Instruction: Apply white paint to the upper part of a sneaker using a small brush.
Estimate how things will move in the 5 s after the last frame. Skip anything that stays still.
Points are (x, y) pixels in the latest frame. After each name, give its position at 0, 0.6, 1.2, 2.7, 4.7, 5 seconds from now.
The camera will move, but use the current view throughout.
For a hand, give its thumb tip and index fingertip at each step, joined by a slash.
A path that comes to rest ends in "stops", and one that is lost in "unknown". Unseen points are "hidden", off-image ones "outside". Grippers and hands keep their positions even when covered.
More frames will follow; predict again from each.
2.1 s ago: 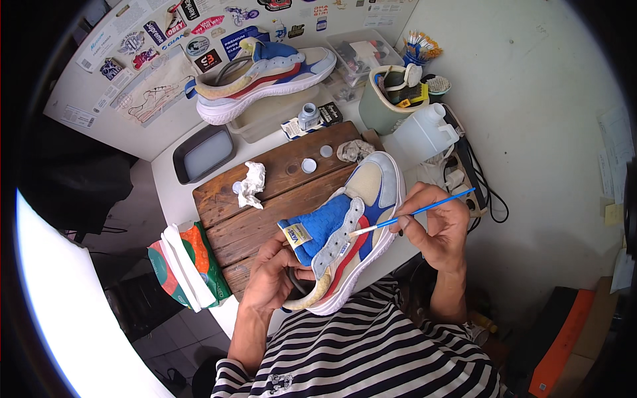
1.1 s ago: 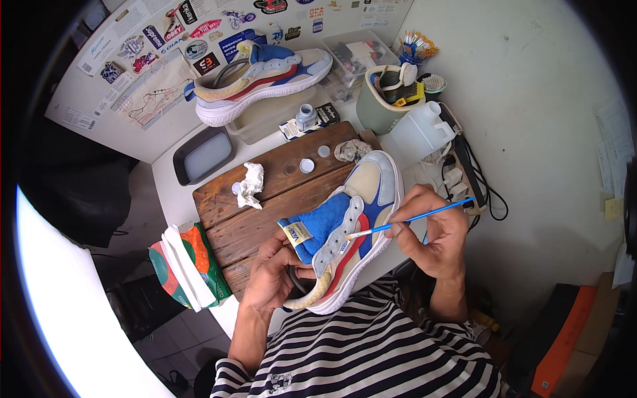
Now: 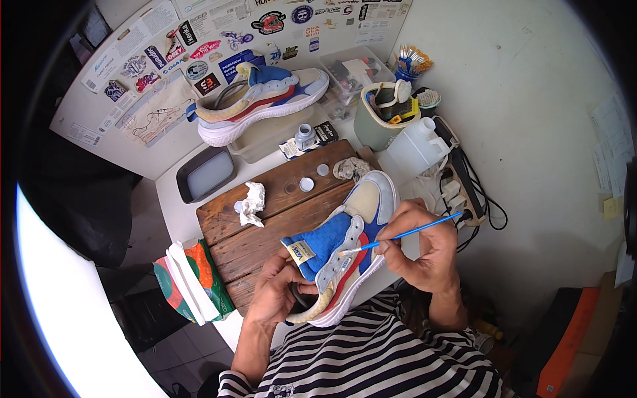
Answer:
blue, cream and red sneaker: (343, 252) (343, 251) (343, 249) (338, 235) (343, 245) (342, 245)
small blue paintbrush: (401, 235) (401, 233) (407, 229) (389, 278) (404, 255) (405, 253)
right hand: (384, 242)/(389, 236) (386, 239)/(390, 231) (384, 242)/(390, 235) (373, 278)/(370, 271) (382, 256)/(386, 253) (378, 259)/(381, 255)

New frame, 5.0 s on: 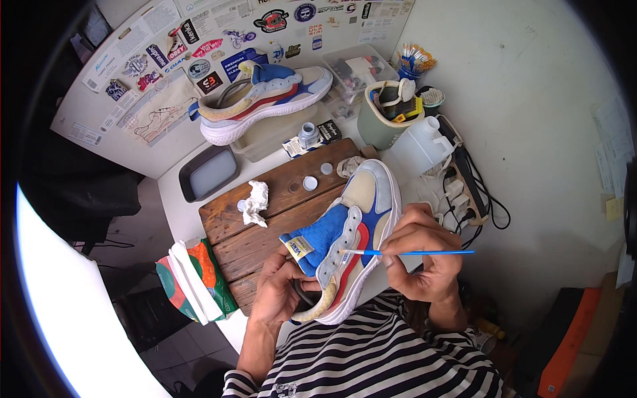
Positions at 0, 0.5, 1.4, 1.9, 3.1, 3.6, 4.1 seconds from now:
blue, cream and red sneaker: (345, 244) (346, 245) (328, 261) (328, 262) (363, 246) stops
small blue paintbrush: (409, 253) (417, 238) (325, 154) (319, 156) (442, 251) (436, 253) (436, 258)
left hand: (301, 270)/(309, 245) (301, 272)/(308, 245) (291, 283)/(298, 253) (292, 281)/(299, 253) (304, 281)/(315, 244) stops
right hand: (382, 259)/(385, 255) (394, 243)/(399, 238) (323, 164)/(322, 159) (317, 169)/(320, 166) (422, 258)/(430, 249) (413, 258)/(422, 252) (415, 256)/(422, 251)

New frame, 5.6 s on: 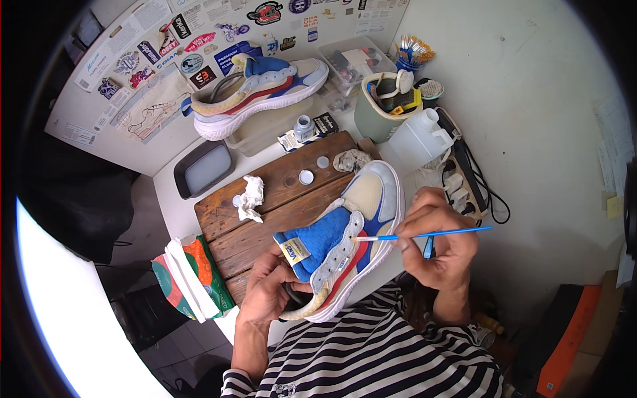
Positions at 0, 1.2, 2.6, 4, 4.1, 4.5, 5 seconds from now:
small blue paintbrush: (423, 235) (407, 185) (429, 228) (430, 241) (436, 238) (423, 248) (424, 205)
right hand: (398, 242)/(403, 237) (401, 187)/(396, 177) (408, 241)/(412, 231) (410, 246)/(417, 242) (413, 245)/(420, 239) (401, 253)/(409, 245) (403, 210)/(406, 201)

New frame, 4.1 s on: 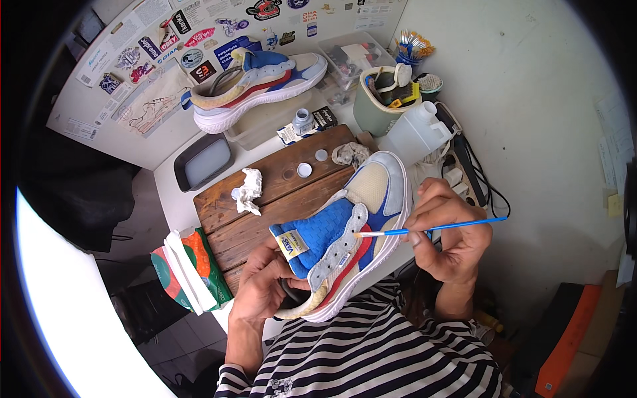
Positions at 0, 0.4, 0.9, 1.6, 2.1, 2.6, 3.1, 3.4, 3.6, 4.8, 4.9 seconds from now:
blue, cream and red sneaker: (344, 238) (343, 237) (332, 245) (318, 253) (328, 243) (339, 245) stops
small blue paintbrush: (431, 228) (418, 238) (419, 194) (319, 144) (402, 172) (412, 208) (414, 214) (412, 215) (408, 213) (420, 215) (418, 224)
left hand: (289, 266)/(297, 237) (290, 268)/(298, 236) (281, 270)/(290, 241) (274, 276)/(283, 246) (276, 273)/(284, 241) (286, 271)/(293, 240) stops
right hand: (407, 235)/(414, 228) (395, 242)/(403, 234) (398, 200)/(401, 190) (315, 156)/(315, 151) (397, 173)/(393, 165) (401, 219)/(401, 210) (399, 225)/(398, 216) (396, 227)/(397, 217) (392, 228)/(393, 218) (401, 230)/(402, 221) (401, 231)/(401, 224)

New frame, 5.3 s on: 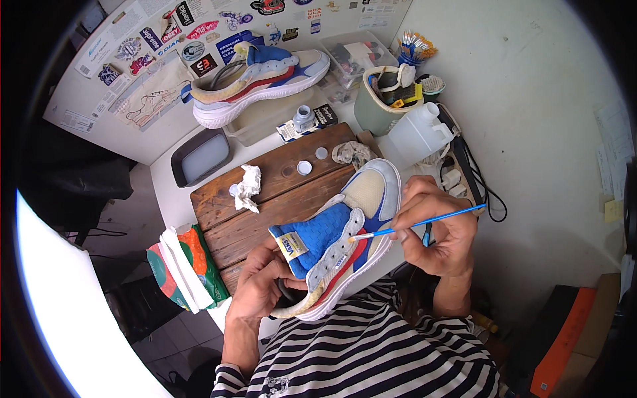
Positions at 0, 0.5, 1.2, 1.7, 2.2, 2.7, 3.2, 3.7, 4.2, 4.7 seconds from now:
blue, cream and red sneaker: (339, 242) (338, 242) (328, 249) (314, 254) (313, 253) (316, 247) (324, 246) stops
small blue paintbrush: (418, 224) (416, 226) (411, 173) (316, 140) (320, 140) (385, 166) (396, 205) (399, 217) (406, 213) (405, 218)
left hand: (286, 268)/(296, 237) (286, 268)/(296, 233) (278, 272)/(287, 241) (270, 277)/(278, 249) (269, 275)/(278, 248) (267, 274)/(275, 246) (273, 273)/(282, 242) stops
right hand: (398, 235)/(401, 229) (396, 237)/(399, 232) (395, 178)/(396, 175) (312, 151)/(314, 147) (316, 150)/(316, 146) (379, 170)/(375, 167) (389, 215)/(384, 209) (389, 225)/(388, 217) (391, 229)/(390, 222) (393, 225)/(393, 218)

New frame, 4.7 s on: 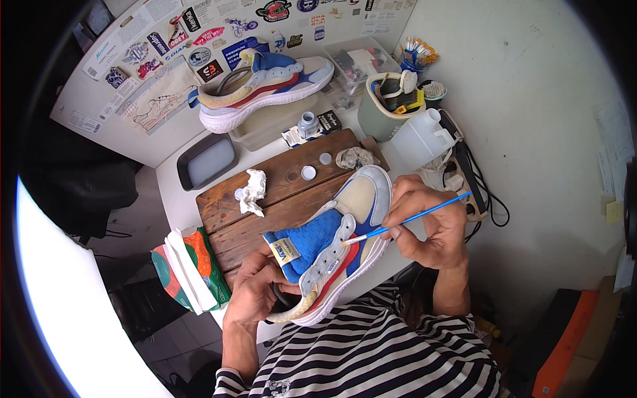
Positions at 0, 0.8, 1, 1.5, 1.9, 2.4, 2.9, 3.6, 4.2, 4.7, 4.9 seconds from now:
blue, cream and red sneaker: (331, 248) (310, 257) (311, 257) (319, 251) (340, 244) (343, 250) (343, 250) (344, 249) (343, 249) (327, 257) (316, 263)
small blue paintbrush: (407, 220) (323, 148) (322, 147) (374, 143) (432, 209) (423, 223) (422, 222) (425, 220) (425, 220) (412, 154) (357, 143)
left hand: (280, 274)/(289, 242) (267, 281)/(275, 255) (268, 280)/(276, 254) (272, 277)/(282, 247) (280, 275)/(291, 241) (284, 281)/(296, 245) (285, 277)/(295, 245) (284, 277)/(294, 247) (283, 278)/(292, 248) (255, 272)/(275, 255) (254, 273)/(276, 257)
right hand: (395, 227)/(395, 220) (317, 156)/(320, 154) (316, 156)/(321, 153) (367, 151)/(365, 144) (430, 217)/(428, 205) (412, 234)/(409, 226) (410, 234)/(409, 225) (409, 234)/(409, 226) (408, 231)/(410, 221) (407, 159)/(401, 148) (352, 152)/(349, 145)

